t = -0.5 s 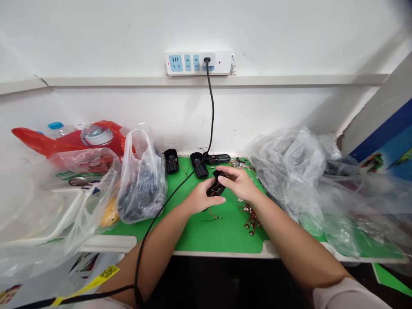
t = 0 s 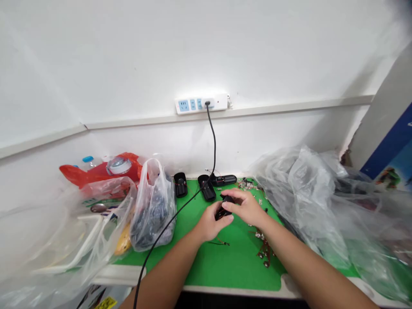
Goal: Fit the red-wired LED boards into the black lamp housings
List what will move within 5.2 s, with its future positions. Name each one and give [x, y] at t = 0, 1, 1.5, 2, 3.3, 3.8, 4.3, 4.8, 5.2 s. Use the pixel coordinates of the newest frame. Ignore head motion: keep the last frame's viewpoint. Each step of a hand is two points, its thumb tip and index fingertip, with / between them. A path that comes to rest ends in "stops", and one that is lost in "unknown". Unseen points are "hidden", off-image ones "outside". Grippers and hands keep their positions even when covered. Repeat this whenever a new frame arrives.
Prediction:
black lamp housing: [225, 180] [220, 181] [225, 171] [234, 173] [227, 194] [226, 194] [226, 194] [223, 195] [222, 196]
right hand: [223, 204]/[220, 194] [231, 187]/[220, 173] [228, 182]/[229, 165] [230, 190]/[237, 172] [250, 191]/[252, 197] [252, 188]/[250, 188] [251, 192]/[247, 194] [237, 221]/[226, 219] [235, 233]/[225, 227]

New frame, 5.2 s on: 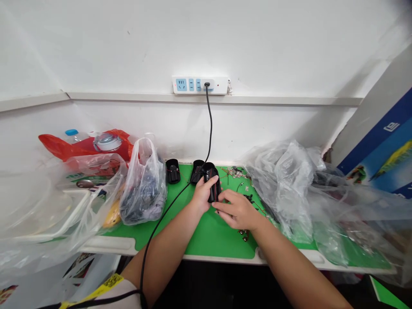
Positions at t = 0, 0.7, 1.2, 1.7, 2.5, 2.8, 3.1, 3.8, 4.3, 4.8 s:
black lamp housing: [212, 181] [214, 186] [215, 185] [216, 186] [216, 189] [217, 188] [220, 190] [222, 192] [218, 189] [218, 190]
left hand: [218, 177]/[215, 177] [220, 179]/[213, 174] [220, 179]/[216, 176] [221, 182]/[216, 176] [223, 183]/[217, 179] [225, 184]/[218, 179] [227, 186]/[221, 181] [228, 188]/[222, 179] stops
right hand: [220, 213]/[212, 208] [235, 187]/[231, 185] [242, 185]/[243, 193] [250, 195]/[247, 195] [234, 188]/[234, 188] [234, 190]/[234, 183] [233, 187]/[232, 184] [232, 188]/[232, 187] [226, 188]/[223, 195] [227, 196]/[220, 195]

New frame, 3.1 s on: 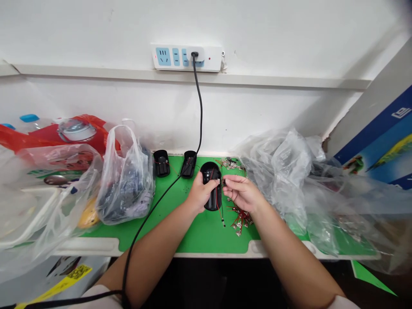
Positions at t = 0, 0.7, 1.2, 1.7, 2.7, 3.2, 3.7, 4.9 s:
black lamp housing: [212, 185] [214, 187] [210, 184] [210, 185] [219, 199] [221, 204] [226, 189] [68, 308]
left hand: [219, 181]/[213, 175] [221, 182]/[214, 172] [217, 181]/[211, 172] [218, 184]/[211, 174] [233, 203]/[228, 182] [235, 202]/[232, 185] [234, 203]/[233, 185] [95, 299]/[99, 272]
right hand: [226, 182]/[225, 178] [224, 183]/[225, 181] [218, 183]/[215, 191] [219, 191]/[212, 190] [228, 176]/[223, 170] [229, 176]/[217, 176] [235, 169]/[227, 177] [201, 159]/[201, 156]

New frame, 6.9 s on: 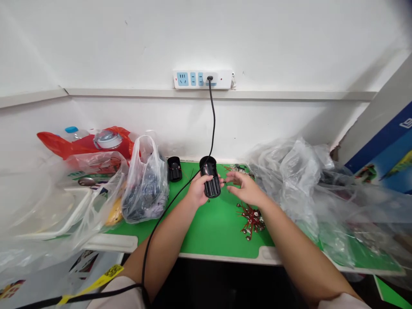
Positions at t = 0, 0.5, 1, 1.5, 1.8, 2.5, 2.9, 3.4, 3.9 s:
black lamp housing: [210, 176] [210, 178] [217, 181] [219, 183] [219, 185] [222, 184] stops
left hand: [214, 177]/[213, 171] [214, 180]/[216, 174] [220, 184]/[217, 174] [223, 185]/[220, 177] [223, 186]/[220, 178] [226, 191]/[222, 175] stops

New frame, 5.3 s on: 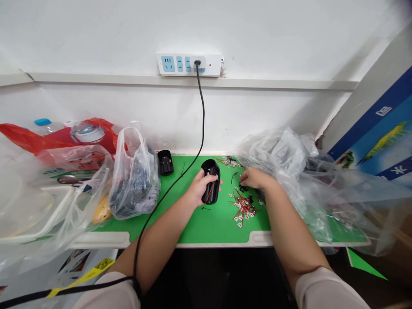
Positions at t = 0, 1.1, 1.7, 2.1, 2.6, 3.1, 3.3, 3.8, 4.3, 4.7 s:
small black wired switch: hidden [235, 176] [220, 178] [218, 177] [218, 177] [218, 178] [218, 178] [212, 174] stops
left hand: [218, 177]/[214, 171] [214, 175]/[209, 169] [217, 176]/[209, 169] [214, 173]/[208, 168] [217, 175]/[208, 167] [218, 175]/[208, 164] [218, 176]/[208, 163] [211, 173]/[202, 163] [211, 175]/[203, 167] [212, 175]/[204, 170]
right hand: [244, 185]/[240, 185] [239, 180]/[238, 183] [222, 180]/[221, 182] [219, 177]/[217, 174] [220, 177]/[221, 175] [220, 177]/[221, 176] [219, 177]/[220, 176] [212, 177]/[208, 173] [213, 183]/[207, 183] [213, 184]/[206, 179]

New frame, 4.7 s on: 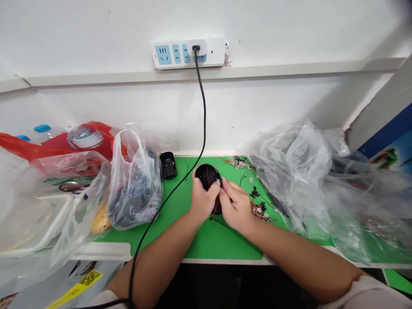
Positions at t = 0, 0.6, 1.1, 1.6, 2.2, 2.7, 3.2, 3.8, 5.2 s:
black lamp housing: [209, 184] [223, 195] [224, 184] [223, 183] [144, 282] hidden hidden hidden hidden
black lamp housing: [168, 165] [168, 165] [168, 165] [168, 165] [168, 165] [171, 165] [194, 169] [225, 183] [220, 182]
left hand: [218, 180]/[209, 175] [235, 196]/[231, 178] [235, 197]/[234, 176] [234, 196]/[230, 178] [140, 296]/[149, 260] unknown
right hand: [220, 192]/[212, 185] [232, 173]/[223, 163] [230, 181]/[225, 165] [228, 181]/[221, 169] [198, 183]/[196, 174] [157, 176]/[167, 167] [187, 183]/[195, 164] [220, 199]/[230, 174] [239, 159]/[240, 170]

